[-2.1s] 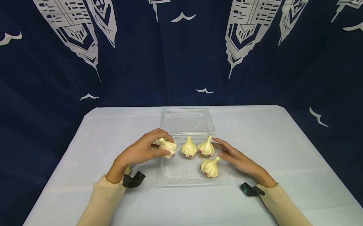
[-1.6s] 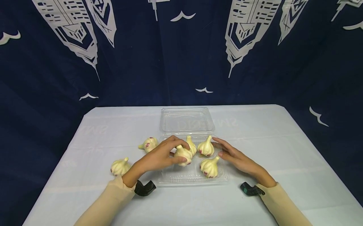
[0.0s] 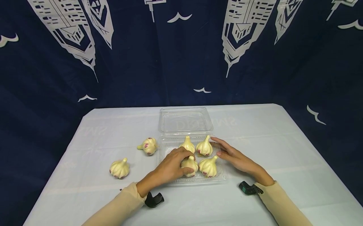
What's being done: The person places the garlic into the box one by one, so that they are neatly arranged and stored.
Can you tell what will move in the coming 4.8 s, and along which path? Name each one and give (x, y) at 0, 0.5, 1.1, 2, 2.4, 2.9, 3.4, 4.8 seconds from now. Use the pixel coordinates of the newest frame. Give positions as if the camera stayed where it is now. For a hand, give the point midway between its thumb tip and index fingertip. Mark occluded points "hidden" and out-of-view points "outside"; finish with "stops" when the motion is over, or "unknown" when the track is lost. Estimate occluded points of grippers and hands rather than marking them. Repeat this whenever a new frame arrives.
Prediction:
white garlic bulb: (119, 169) (119, 169) (119, 169) (119, 169) (119, 169) (119, 169) (120, 170) (145, 145)
left hand: (198, 165) (198, 162) (196, 157) (155, 154) (139, 157) (132, 162) (131, 167) (155, 139)

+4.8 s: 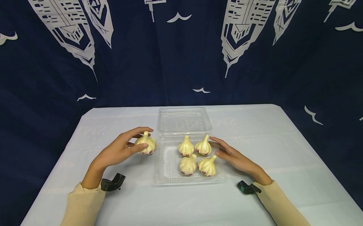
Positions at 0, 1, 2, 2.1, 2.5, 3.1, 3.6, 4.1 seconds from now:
white garlic bulb: (145, 144) (162, 140) (167, 139) (167, 140) (169, 141) (170, 145) (171, 147) (170, 149)
left hand: (154, 139) (172, 137) (176, 139) (176, 138) (177, 139) (179, 143) (177, 145) (175, 143)

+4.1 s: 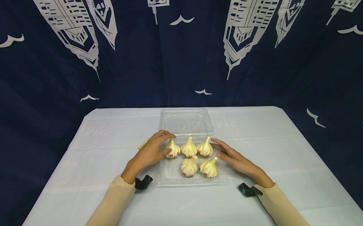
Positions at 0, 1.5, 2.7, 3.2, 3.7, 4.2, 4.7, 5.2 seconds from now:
white garlic bulb: (143, 145) (150, 147) (145, 139) (146, 137) (151, 139) (157, 142) (161, 145) (165, 149)
left hand: (177, 144) (154, 143) (153, 138) (155, 136) (161, 139) (166, 141) (170, 145) (174, 148)

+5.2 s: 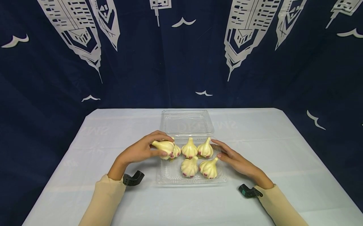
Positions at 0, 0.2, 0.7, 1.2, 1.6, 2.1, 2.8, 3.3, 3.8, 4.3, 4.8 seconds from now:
white garlic bulb: (166, 149) (167, 152) (170, 158) (171, 163) stops
left hand: (174, 149) (175, 152) (178, 156) (179, 161) (179, 163) (178, 157) (170, 143) (160, 127) (161, 122) (165, 126) (165, 125)

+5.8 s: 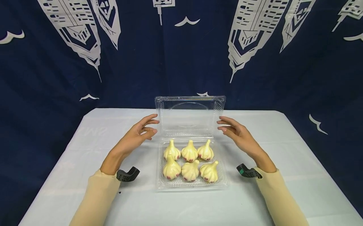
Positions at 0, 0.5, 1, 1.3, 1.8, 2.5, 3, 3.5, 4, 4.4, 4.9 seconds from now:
clear plastic box with hinged lid: (191, 145) (191, 153) (192, 158) stops
left hand: (161, 122) (160, 133) (159, 155) (162, 172) (163, 181) (164, 183) (164, 182) (164, 182) stops
right hand: (225, 123) (234, 130) (237, 148) (236, 164) (232, 177) stops

